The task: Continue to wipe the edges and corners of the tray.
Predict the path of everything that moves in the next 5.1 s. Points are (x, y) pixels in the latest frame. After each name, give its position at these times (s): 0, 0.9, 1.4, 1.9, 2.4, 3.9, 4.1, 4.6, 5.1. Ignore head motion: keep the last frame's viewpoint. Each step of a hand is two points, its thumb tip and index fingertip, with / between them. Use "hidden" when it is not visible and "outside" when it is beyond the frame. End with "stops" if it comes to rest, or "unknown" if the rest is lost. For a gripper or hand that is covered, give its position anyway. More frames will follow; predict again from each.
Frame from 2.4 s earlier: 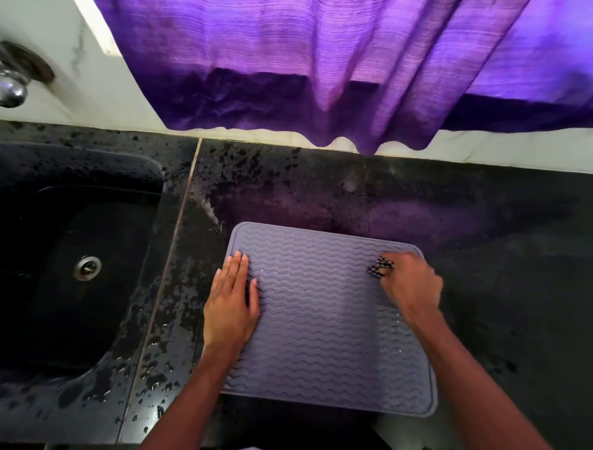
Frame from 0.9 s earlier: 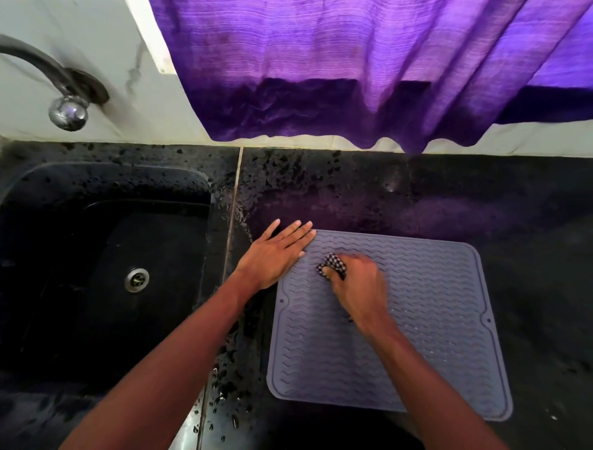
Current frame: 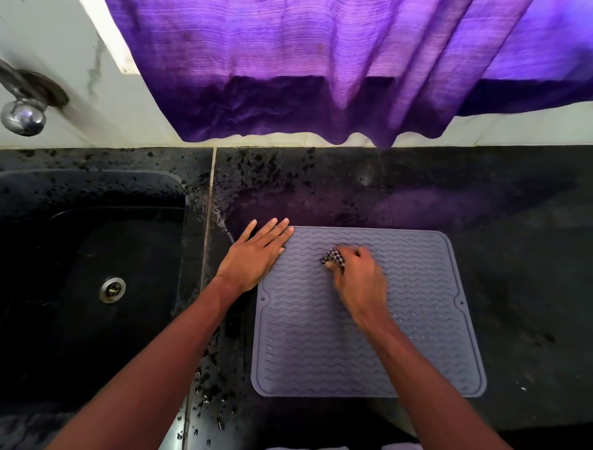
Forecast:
black and white checkered cloth: (334, 259) (366, 255) (435, 264) (452, 268) (290, 267) (350, 268) (378, 269) (456, 272) (403, 266)
left hand: (277, 248)/(286, 226) (319, 259)/(317, 234) (322, 261)/(322, 233) (299, 274)/(287, 254) (303, 312)/(266, 278) (322, 304)/(294, 269) stops
right hand: (331, 264)/(335, 248) (365, 261)/(366, 248) (434, 272)/(435, 258) (439, 264)/(445, 266) (284, 272)/(290, 258) (347, 275)/(354, 259) (373, 274)/(381, 259) (450, 277)/(458, 270) (395, 268)/(401, 258)

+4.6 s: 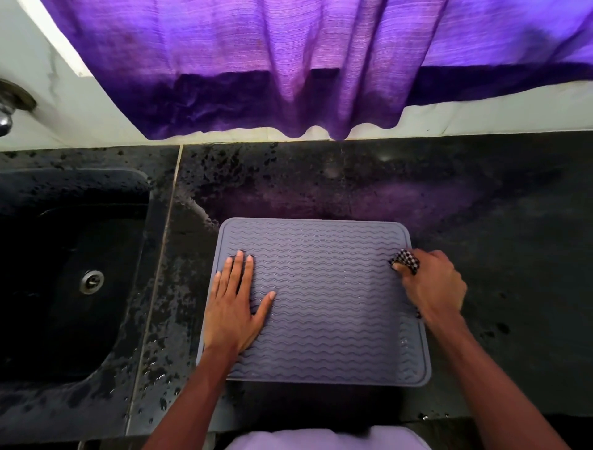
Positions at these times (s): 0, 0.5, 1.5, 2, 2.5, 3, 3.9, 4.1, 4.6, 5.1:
black and white checkered cloth: (405, 261) (350, 255) (413, 269) (388, 270) (327, 263) (301, 261) (228, 268) (207, 264) (264, 262) (369, 263)
left hand: (270, 292)/(246, 258) (270, 291)/(246, 258) (270, 291)/(246, 257) (271, 290)/(247, 257) (270, 290)/(246, 257) (251, 300)/(232, 274) (255, 313)/(226, 280) (250, 307)/(213, 280) (256, 308)/(232, 277) (256, 309)/(231, 277)
right hand: (398, 266)/(408, 259) (340, 257)/(349, 247) (401, 269)/(414, 273) (376, 268)/(383, 266) (314, 262)/(321, 257) (294, 275)/(294, 253) (231, 268)/(225, 258) (207, 264)/(204, 256) (280, 268)/(266, 254) (387, 290)/(374, 258)

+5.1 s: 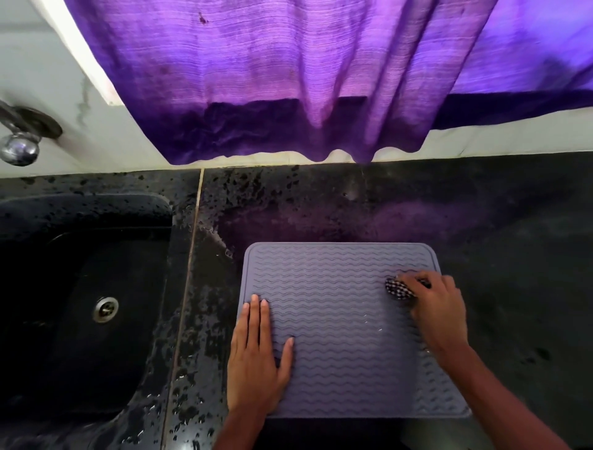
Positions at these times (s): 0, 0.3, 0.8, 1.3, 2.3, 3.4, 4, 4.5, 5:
black and white checkered cloth: (400, 288) (337, 287) (367, 296) (416, 288) (406, 295) (419, 304) (316, 296) (326, 311) (405, 311)
left hand: (289, 339)/(261, 305) (291, 339)/(268, 304) (289, 340)/(268, 304) (300, 330)/(265, 309) (301, 327)/(269, 288) (301, 326)/(269, 288) (283, 320)/(265, 291) stops
right hand: (421, 315)/(405, 282) (359, 297)/(336, 275) (382, 311)/(367, 291) (433, 311)/(414, 282) (426, 324)/(406, 292) (443, 325)/(417, 298) (322, 305)/(313, 288) (348, 331)/(330, 307) (433, 339)/(412, 308)

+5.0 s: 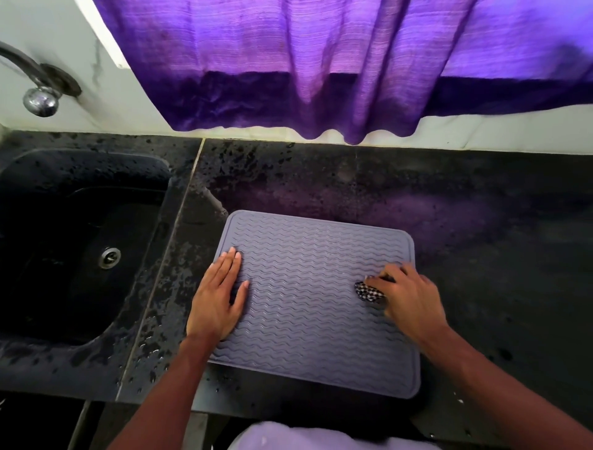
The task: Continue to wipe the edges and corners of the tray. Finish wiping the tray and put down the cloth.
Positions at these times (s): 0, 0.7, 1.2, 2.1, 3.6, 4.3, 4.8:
black and white checkered cloth: (368, 291) (318, 288) (389, 299) (305, 279) (282, 279) (265, 290) (243, 291)
left hand: (244, 282)/(236, 254) (244, 282)/(236, 254) (245, 282)/(236, 254) (267, 244)/(284, 224) (269, 239)/(289, 223) stops
right hand: (390, 321)/(374, 288) (335, 304)/(314, 282) (410, 322)/(386, 294) (324, 294)/(304, 268) (297, 298)/(280, 266) (280, 308)/(260, 275) (253, 298)/(234, 275)

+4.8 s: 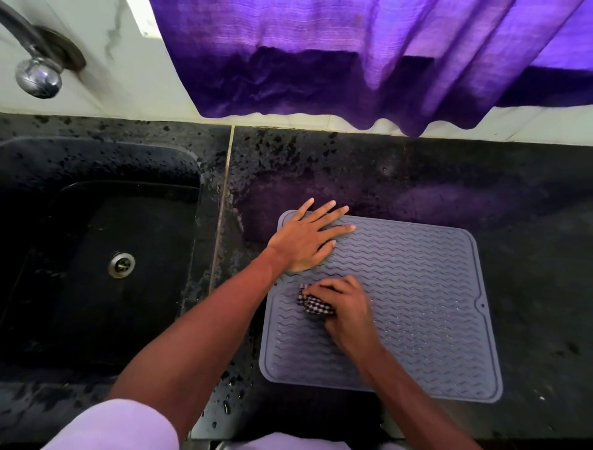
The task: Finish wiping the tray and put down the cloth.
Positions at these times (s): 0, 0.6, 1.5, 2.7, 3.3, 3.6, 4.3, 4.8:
black and white checkered cloth: (316, 303) (365, 323) (371, 330) (347, 334) (284, 322) (287, 329) (280, 365) (341, 373)
left hand: (333, 239)/(351, 221) (333, 239)/(351, 220) (336, 241)/(351, 219) (344, 259)/(352, 220) stops
right hand: (326, 311)/(304, 287) (382, 334)/(356, 304) (393, 348)/(365, 311) (366, 349)/(340, 316) (294, 325)/(273, 307) (297, 338)/(276, 313) (298, 378)/(269, 351) (365, 389)/(334, 356)

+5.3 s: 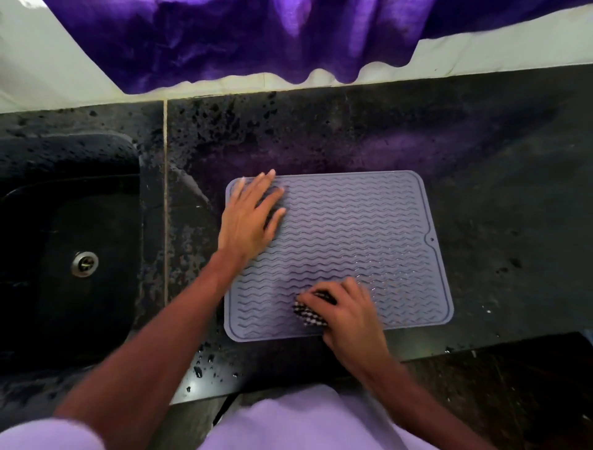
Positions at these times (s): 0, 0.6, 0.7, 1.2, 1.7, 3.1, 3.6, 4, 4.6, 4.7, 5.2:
black and white checkered cloth: (311, 311) (369, 309) (396, 306) (380, 290) (380, 295) (406, 271) (403, 271) (456, 248) (419, 197) (421, 203) (431, 254)
left hand: (284, 207)/(277, 187) (285, 261)/(270, 229) (285, 260)/(271, 229) (291, 265)/(276, 239) (293, 268)/(275, 240) (295, 267)/(276, 240) (295, 268)/(277, 241) (297, 269)/(277, 242) (409, 190)/(415, 160) (414, 195)/(415, 167) (415, 198)/(413, 174)
right hand: (330, 327)/(303, 297) (391, 317)/(363, 293) (419, 319)/(392, 289) (402, 308)/(374, 273) (397, 304)/(375, 282) (422, 294)/(404, 261) (425, 289)/(406, 258) (473, 267)/(447, 240) (431, 206)/(419, 184) (431, 214)/(420, 189) (452, 276)/(425, 243)

